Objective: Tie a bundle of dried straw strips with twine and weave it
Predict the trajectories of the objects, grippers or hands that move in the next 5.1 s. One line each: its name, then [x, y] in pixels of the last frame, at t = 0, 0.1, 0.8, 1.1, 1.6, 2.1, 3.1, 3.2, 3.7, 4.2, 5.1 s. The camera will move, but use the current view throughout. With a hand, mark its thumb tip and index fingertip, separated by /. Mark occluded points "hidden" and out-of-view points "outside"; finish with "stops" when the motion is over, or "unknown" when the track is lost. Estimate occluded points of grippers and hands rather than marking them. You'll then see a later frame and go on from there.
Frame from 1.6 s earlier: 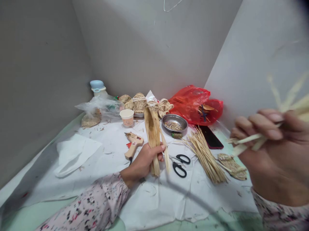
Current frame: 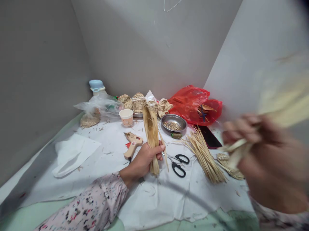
bunch of wide dried corn husks: [152, 137] [152, 137] [145, 134] [149, 137] [155, 140] [157, 140] [159, 141] [159, 141] [159, 141] [160, 141] [155, 139]
bundle of thin corn husk strips: [270, 121] [211, 128] [183, 142] [180, 144] [174, 144] [180, 142] [185, 143] [185, 143] [182, 143] [181, 143] [239, 122]
left hand: [166, 146]/[163, 147] [167, 148]/[164, 147] [160, 140]/[159, 139] [159, 147]/[160, 140] [161, 150]/[163, 150] [165, 144]/[167, 141] [170, 148]/[170, 141] [169, 148]/[171, 141] [167, 147]/[169, 140] [168, 149]/[171, 145] [165, 145]/[164, 142]
right hand: [235, 121]/[234, 132] [203, 129]/[202, 139] [170, 147]/[169, 154] [171, 148]/[167, 156] [163, 153]/[162, 152] [168, 149]/[168, 152] [172, 148]/[172, 156] [172, 147]/[172, 156] [169, 149]/[169, 155] [168, 150]/[171, 159] [225, 127]/[225, 134]

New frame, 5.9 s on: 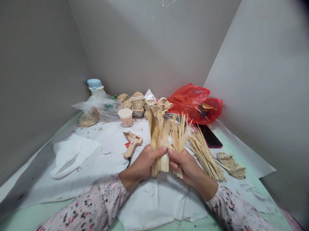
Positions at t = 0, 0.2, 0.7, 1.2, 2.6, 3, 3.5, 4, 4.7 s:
bunch of wide dried corn husks: [159, 141] [153, 138] [154, 139] [154, 139] [159, 141] [152, 138] [154, 139] [156, 139] [153, 138]
bundle of thin corn husk strips: [179, 143] [186, 138] [206, 128] [202, 127] [179, 143] [217, 124] [188, 136] [176, 143] [184, 141]
left hand: [169, 147]/[172, 145] [166, 144]/[168, 143] [165, 143]/[164, 145] [164, 142]/[163, 147] [169, 148]/[174, 147] [165, 144]/[163, 143] [167, 145]/[167, 144] [167, 145]/[173, 150] [167, 145]/[167, 149]
right hand: [170, 148]/[172, 158] [177, 145]/[177, 148] [203, 131]/[201, 132] [194, 130]/[197, 134] [169, 150]/[171, 157] [209, 132]/[207, 135] [181, 139]/[178, 138] [165, 151]/[169, 157] [175, 150]/[176, 152]

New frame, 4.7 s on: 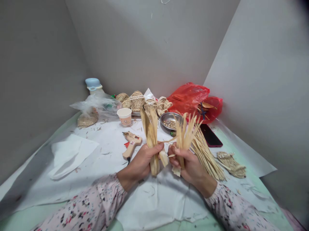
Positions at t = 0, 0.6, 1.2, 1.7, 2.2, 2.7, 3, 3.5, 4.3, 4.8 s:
bundle of thin corn husk strips: [183, 141] [203, 129] [176, 143] [176, 143] [218, 125] [186, 135] [177, 142] [177, 143] [240, 118] [180, 144]
left hand: [166, 145]/[167, 149] [165, 145]/[161, 150] [167, 148]/[163, 151] [167, 148]/[163, 157] [164, 142]/[160, 152] [167, 148]/[164, 146] [169, 150]/[166, 150] [167, 147]/[164, 155] [163, 143]/[160, 148] [170, 151]/[166, 153]
right hand: [175, 150]/[176, 153] [196, 134]/[197, 139] [167, 148]/[171, 158] [167, 150]/[168, 157] [211, 132]/[210, 135] [178, 142]/[177, 143] [166, 150]/[165, 154] [166, 150]/[171, 158] [225, 125]/[224, 127] [167, 152]/[166, 148]

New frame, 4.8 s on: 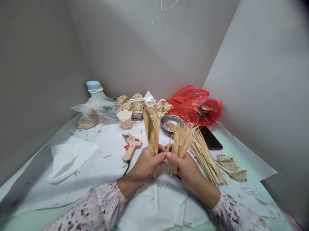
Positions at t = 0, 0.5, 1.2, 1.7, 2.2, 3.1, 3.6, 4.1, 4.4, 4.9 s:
bunch of wide dried corn husks: [154, 140] [143, 135] [152, 140] [153, 142] [154, 144] [156, 145] [155, 143] [160, 144] [159, 143] [161, 145]
bundle of thin corn husk strips: [180, 147] [177, 149] [186, 140] [185, 141] [185, 141] [181, 142] [185, 141] stops
left hand: [170, 154]/[166, 155] [158, 145]/[155, 142] [160, 144]/[162, 146] [163, 144]/[166, 148] [166, 150]/[164, 153] [169, 152]/[167, 155] [163, 147]/[165, 143] [170, 152]/[172, 148] [168, 151]/[170, 143] [172, 154]/[176, 154]
right hand: [167, 155]/[166, 151] [164, 157]/[164, 159] [169, 150]/[170, 160] [172, 148]/[170, 152] [170, 153]/[171, 153] [168, 152]/[165, 149] [171, 150]/[174, 154] [172, 153]/[174, 156] [170, 154]/[170, 150] [171, 151]/[174, 157]

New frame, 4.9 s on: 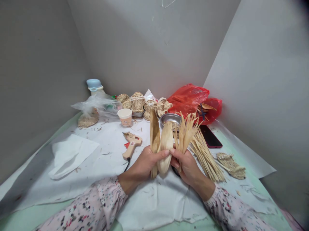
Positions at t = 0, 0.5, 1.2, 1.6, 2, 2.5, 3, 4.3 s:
bunch of wide dried corn husks: [160, 143] [159, 142] [159, 145] [158, 143] [155, 143] [151, 141] stops
bundle of thin corn husk strips: [184, 139] [182, 140] [178, 141] [182, 140] [182, 141] [191, 133] [270, 119] [198, 132]
left hand: [172, 151]/[175, 152] [169, 149]/[171, 148] [168, 149]/[173, 150] [168, 148]/[175, 154] [166, 147]/[170, 155] [164, 144]/[165, 148] [163, 143]/[163, 143] [164, 143]/[163, 148]
right hand: [170, 149]/[173, 155] [168, 152]/[172, 156] [167, 153]/[170, 157] [170, 152]/[172, 158] [173, 149]/[172, 156] [182, 140]/[180, 146] [251, 112]/[250, 117] [189, 135]/[189, 141]

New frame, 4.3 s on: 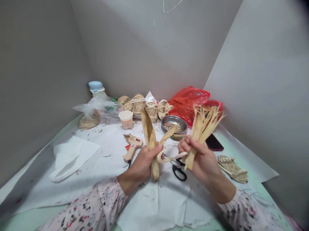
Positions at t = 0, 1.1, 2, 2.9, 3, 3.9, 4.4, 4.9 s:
bunch of wide dried corn husks: [152, 142] [158, 147] [151, 142] [158, 145] [158, 145] [154, 145] [154, 144] [157, 145]
bundle of thin corn husk strips: [199, 135] [179, 147] [198, 139] [180, 145] [180, 145] [186, 143] [280, 125] [182, 145]
left hand: [165, 145]/[164, 150] [169, 150]/[174, 156] [163, 145]/[163, 152] [169, 151]/[172, 152] [168, 150]/[173, 153] [167, 149]/[168, 150] [164, 147]/[162, 149] [168, 151]/[170, 154]
right hand: [190, 138]/[190, 144] [167, 153]/[169, 160] [190, 137]/[192, 143] [169, 153]/[172, 161] [169, 154]/[173, 162] [178, 146]/[176, 150] [274, 114]/[289, 119] [170, 151]/[172, 159]

